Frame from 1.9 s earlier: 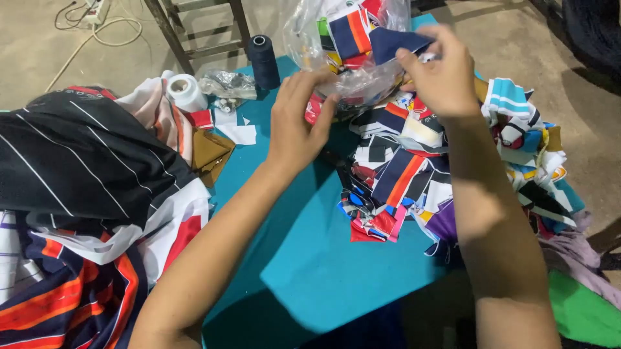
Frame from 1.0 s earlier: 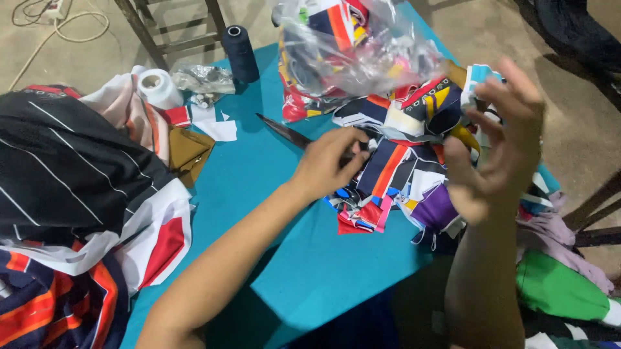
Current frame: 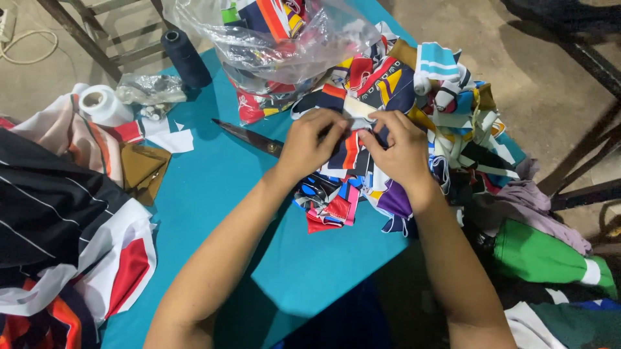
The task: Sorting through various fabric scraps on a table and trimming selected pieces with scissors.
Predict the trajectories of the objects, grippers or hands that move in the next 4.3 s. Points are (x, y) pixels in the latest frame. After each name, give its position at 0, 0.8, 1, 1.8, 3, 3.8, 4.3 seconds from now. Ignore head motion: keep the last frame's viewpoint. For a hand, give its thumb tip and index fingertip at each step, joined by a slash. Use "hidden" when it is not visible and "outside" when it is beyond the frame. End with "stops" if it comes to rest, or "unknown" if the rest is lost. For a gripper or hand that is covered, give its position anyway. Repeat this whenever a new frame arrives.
black fabric with white pinstripes: (44, 199) (44, 199) (44, 199) (44, 199) outside outside outside
large navy and orange striped fabric: (39, 325) (39, 325) (39, 325) (39, 325) outside outside outside
left hand: (345, 122)/(347, 127) (164, 250)/(154, 288) (144, 298)/(147, 297) (111, 303)/(91, 328) outside outside outside
right hand: (362, 130)/(371, 119) (356, 139)/(358, 118) (286, 199)/(279, 158) outside/(37, 309) (7, 249)/outside (37, 191)/(28, 191) (27, 295)/(12, 279)

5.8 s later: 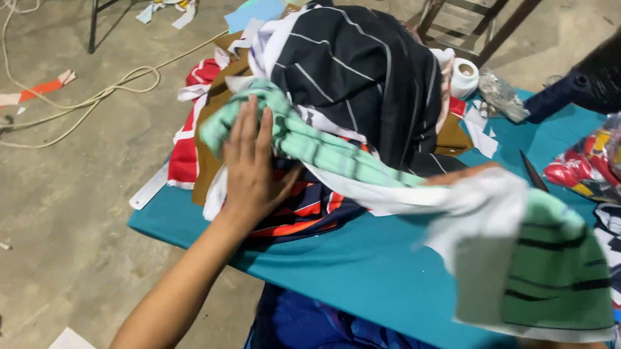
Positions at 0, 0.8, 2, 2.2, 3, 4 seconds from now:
mint green striped fabric: (388, 174) (462, 248) (517, 199) (514, 207) (500, 183) (494, 188)
left hand: (304, 158)/(272, 113) (457, 219)/(530, 178) (471, 221)/(488, 190) (472, 240)/(495, 206) (464, 197)/(473, 193) (454, 175)/(451, 193)
right hand: (438, 180)/(422, 183) (476, 245)/(459, 214) (547, 199)/(563, 176) (538, 197)/(550, 187) (532, 206)/(523, 193) (524, 196)/(525, 196)

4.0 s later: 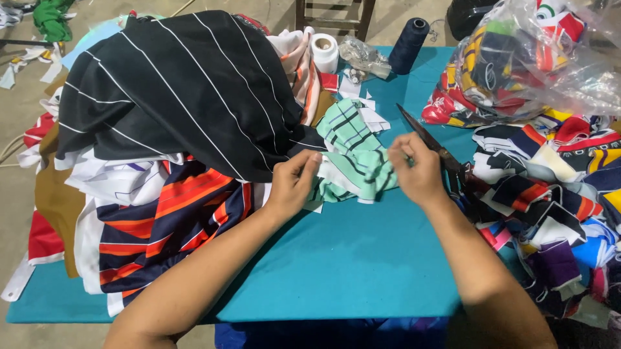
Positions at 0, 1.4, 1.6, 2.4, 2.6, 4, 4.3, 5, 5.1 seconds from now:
mint green striped fabric: (354, 155) (380, 193) (359, 211) (360, 198) (355, 199) (369, 192) (368, 196) (362, 190) (362, 192)
left hand: (318, 155)/(323, 172) (355, 206)/(367, 203) (351, 182)/(355, 166) (363, 211)/(359, 215) (358, 207)/(366, 198) (274, 20)/(276, 24) (376, 120)/(364, 118) (337, 228)/(335, 216) (328, 226)/(326, 218)
right hand: (390, 151)/(393, 150) (463, 122)/(448, 130) (351, 159)/(345, 164) (364, 142)/(375, 123) (361, 143)/(358, 149) (381, 166)/(378, 160) (392, 187)/(388, 163) (437, 226)/(430, 226) (428, 258)/(425, 231)

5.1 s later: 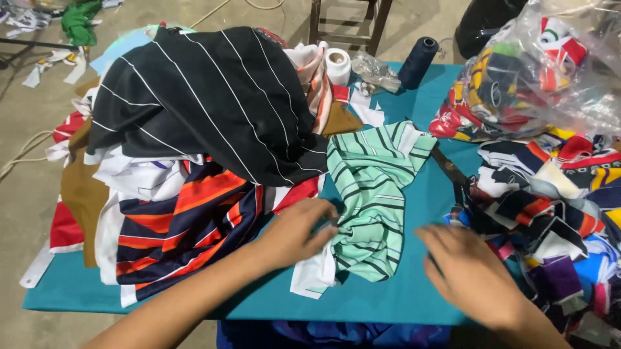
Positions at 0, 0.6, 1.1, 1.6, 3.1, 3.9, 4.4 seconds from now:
mint green striped fabric: (369, 197) (368, 200) (367, 202) (366, 199) (357, 215) (387, 217) (388, 221)
left hand: (336, 228)/(334, 220) (353, 216)/(333, 205) (345, 204)/(337, 195) (353, 176)/(352, 171) (354, 124)/(347, 109) (339, 164)/(320, 171) (330, 178)/(325, 167)
right hand: (430, 262)/(428, 236) (429, 305)/(431, 274) (424, 250)/(435, 262) (393, 207)/(395, 213) (386, 197)/(398, 177) (470, 169)/(469, 180) (487, 189)/(486, 181)

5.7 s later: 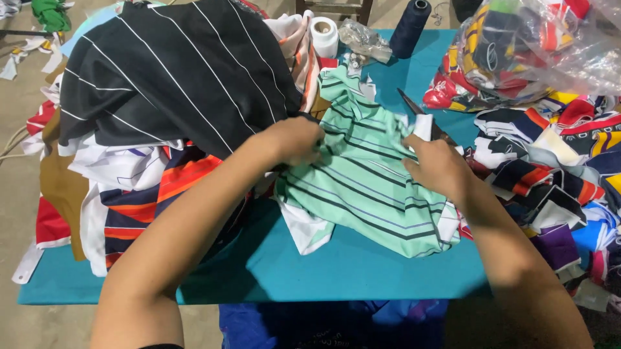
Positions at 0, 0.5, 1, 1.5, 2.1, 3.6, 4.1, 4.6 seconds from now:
mint green striped fabric: (367, 174) (369, 138) (372, 133) (372, 126) (357, 152) (358, 138) (358, 130) (352, 148)
left hand: (318, 158)/(318, 146) (329, 173)/(325, 160) (290, 125)/(299, 106) (341, 166)/(349, 155) (321, 202)/(323, 199) (336, 80)/(324, 60) (343, 207)/(341, 191) (317, 191)/(319, 175)
right hand: (408, 165)/(410, 146) (396, 152)/(401, 132) (428, 126)/(427, 120) (389, 161)/(397, 157) (395, 155)/(397, 157) (394, 161)/(388, 158) (393, 143)/(387, 143) (401, 146)/(402, 132)

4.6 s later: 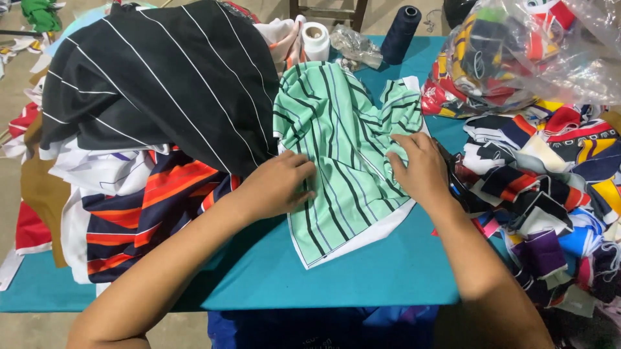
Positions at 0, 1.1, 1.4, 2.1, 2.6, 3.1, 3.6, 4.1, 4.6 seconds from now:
mint green striped fabric: (344, 155) (346, 150) (347, 152) (355, 159) (355, 153) (357, 149) (366, 153) (355, 161) (346, 155)
large black scissors: hidden hidden hidden hidden (443, 157) (474, 143) (515, 164) (514, 195) (420, 155)
left hand: (309, 198)/(311, 181) (323, 256)/(319, 258) (342, 181)/(343, 179) (360, 97)/(376, 61) (386, 170)/(387, 141) (383, 170)/(386, 139) (390, 180)/(388, 140) (408, 101)/(421, 93) (398, 229)/(411, 200)
right hand: (394, 153)/(394, 140) (377, 151)/(379, 144) (405, 137)/(433, 105) (445, 131)/(460, 104) (437, 161)/(445, 148) (464, 147)/(481, 142) (513, 184)/(534, 173) (524, 222)/(541, 203) (410, 175)/(416, 156)

